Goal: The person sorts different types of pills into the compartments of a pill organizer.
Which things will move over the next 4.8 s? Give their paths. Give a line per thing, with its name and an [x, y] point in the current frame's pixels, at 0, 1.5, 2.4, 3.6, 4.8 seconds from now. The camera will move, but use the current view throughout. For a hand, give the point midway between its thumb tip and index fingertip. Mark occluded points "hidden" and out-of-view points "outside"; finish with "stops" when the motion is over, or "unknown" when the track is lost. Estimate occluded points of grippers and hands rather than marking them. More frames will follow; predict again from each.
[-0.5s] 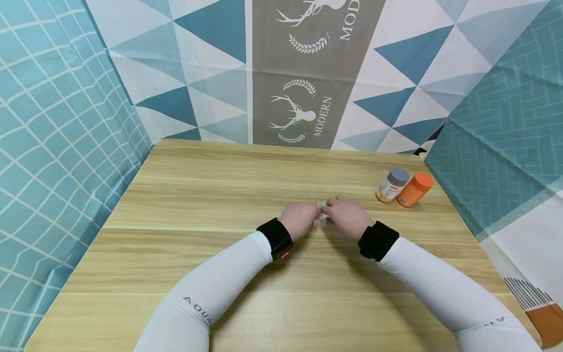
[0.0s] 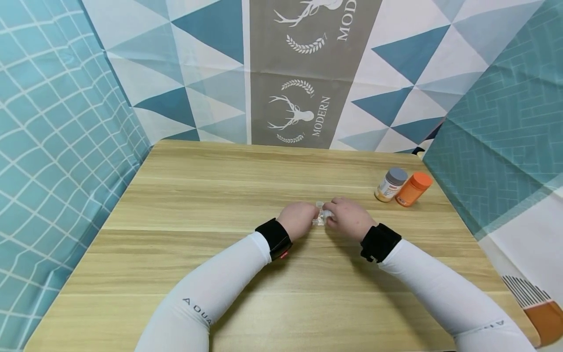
small white bottle cap: hidden hidden [340, 205] [329, 198] [331, 206]
left hand: [305, 222] [319, 210] [323, 212] [326, 211] [327, 214]
right hand: [322, 216] [316, 207] [332, 207] [326, 201] [324, 211]

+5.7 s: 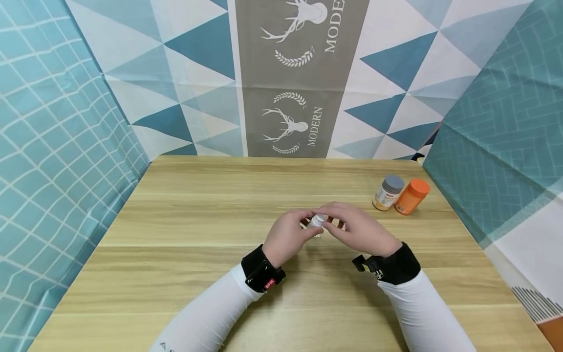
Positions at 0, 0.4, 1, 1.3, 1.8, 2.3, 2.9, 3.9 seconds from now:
small white pill bottle: [316, 223] [317, 224] [316, 223] [317, 222] [322, 222] [401, 230] [424, 207] [429, 206]
small white bottle cap: [322, 217] [323, 219] [322, 217] [323, 218] [328, 217] [405, 224] [428, 202] [432, 202]
left hand: [318, 227] [321, 229] [319, 226] [321, 226] [315, 223] [286, 229] [282, 232] unknown
right hand: [312, 220] [318, 226] [313, 221] [316, 224] [320, 222] [398, 228] [428, 202] unknown

